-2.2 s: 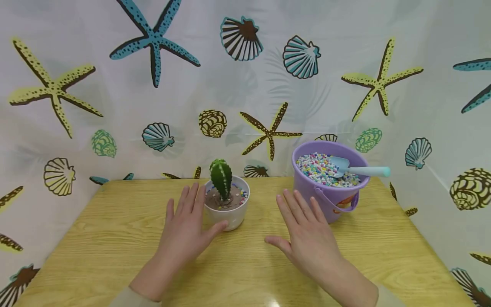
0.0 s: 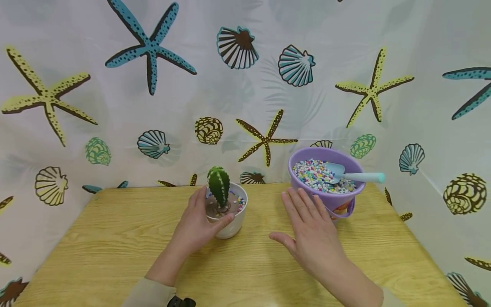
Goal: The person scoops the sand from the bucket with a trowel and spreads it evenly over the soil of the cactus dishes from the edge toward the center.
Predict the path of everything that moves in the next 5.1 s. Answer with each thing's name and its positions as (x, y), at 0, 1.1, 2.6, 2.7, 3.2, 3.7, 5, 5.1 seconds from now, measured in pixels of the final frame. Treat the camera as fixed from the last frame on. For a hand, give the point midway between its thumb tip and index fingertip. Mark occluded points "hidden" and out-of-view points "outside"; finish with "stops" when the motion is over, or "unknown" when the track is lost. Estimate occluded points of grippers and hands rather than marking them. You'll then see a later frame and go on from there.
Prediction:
cactus in a white pot: (224, 209) (234, 212) (245, 219) (246, 219) (250, 223) (255, 225) stops
left hand: (208, 195) (218, 198) (229, 202) (230, 203) (234, 205) (235, 208) unknown
right hand: (262, 208) (292, 188) (329, 170) (330, 170) (335, 171) (335, 176) (346, 170) (347, 171)

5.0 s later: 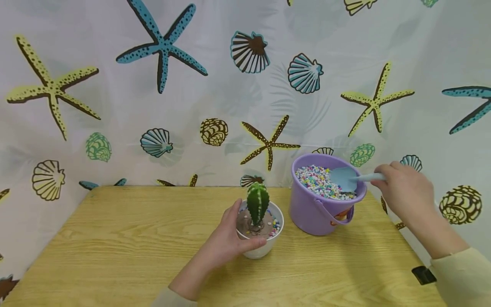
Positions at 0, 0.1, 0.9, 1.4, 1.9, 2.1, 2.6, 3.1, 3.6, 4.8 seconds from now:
light blue trowel: (358, 178) (360, 179) (363, 185) (360, 186) (359, 186) (358, 187) (346, 186) (342, 185) (344, 185) (347, 182)
right hand: (348, 177) (349, 177) (352, 182) (347, 185) (343, 185) (343, 185) (331, 185) stops

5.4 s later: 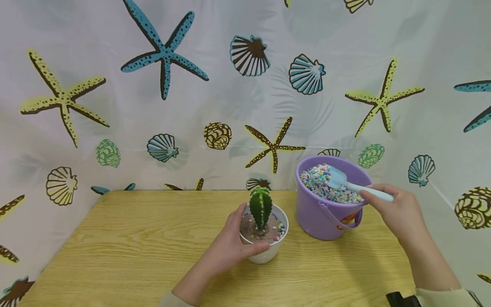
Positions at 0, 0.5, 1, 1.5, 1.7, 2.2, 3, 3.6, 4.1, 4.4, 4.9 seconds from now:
cactus in a white pot: (263, 232) (263, 232) (263, 232) (262, 231) (258, 228) (255, 227) (253, 226) (252, 225) stops
light blue trowel: (350, 185) (345, 188) (339, 193) (328, 199) (321, 204) (313, 209) (302, 212) (299, 214) (298, 217) stops
right hand: (337, 186) (333, 188) (329, 193) (321, 199) (315, 202) (307, 206) (296, 209) (293, 210) (291, 213) stops

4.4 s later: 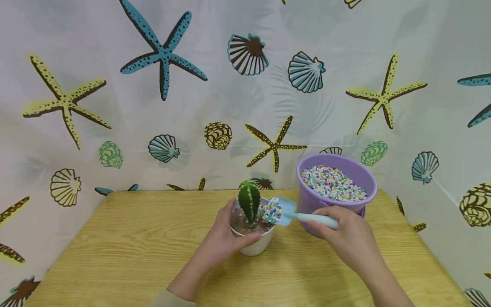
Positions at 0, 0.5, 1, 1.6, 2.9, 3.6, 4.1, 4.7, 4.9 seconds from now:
cactus in a white pot: (252, 223) (251, 221) (251, 222) (251, 223) (255, 224) (258, 225) (259, 225) stops

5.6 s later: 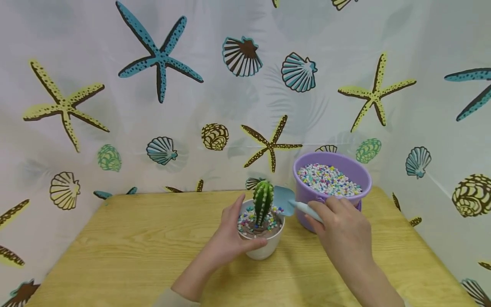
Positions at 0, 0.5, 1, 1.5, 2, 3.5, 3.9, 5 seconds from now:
light blue trowel: (295, 205) (296, 203) (297, 201) (303, 197) (316, 185) (359, 180) (359, 185) (345, 186)
right hand: (288, 205) (288, 203) (289, 202) (297, 198) (309, 189) (344, 177) (344, 180) (327, 181)

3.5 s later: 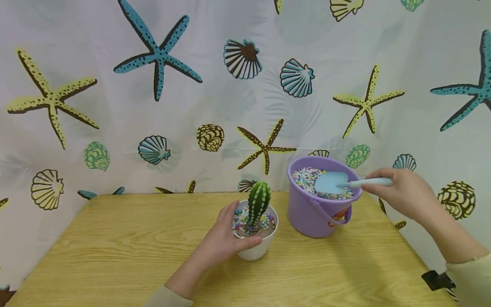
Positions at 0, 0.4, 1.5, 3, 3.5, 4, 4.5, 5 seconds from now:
light blue trowel: (351, 183) (351, 189) (339, 189) (325, 185) (326, 185) (334, 184) (337, 186) (337, 187)
right hand: (338, 181) (338, 184) (321, 184) (311, 184) (312, 184) (318, 182) (322, 185) (322, 186)

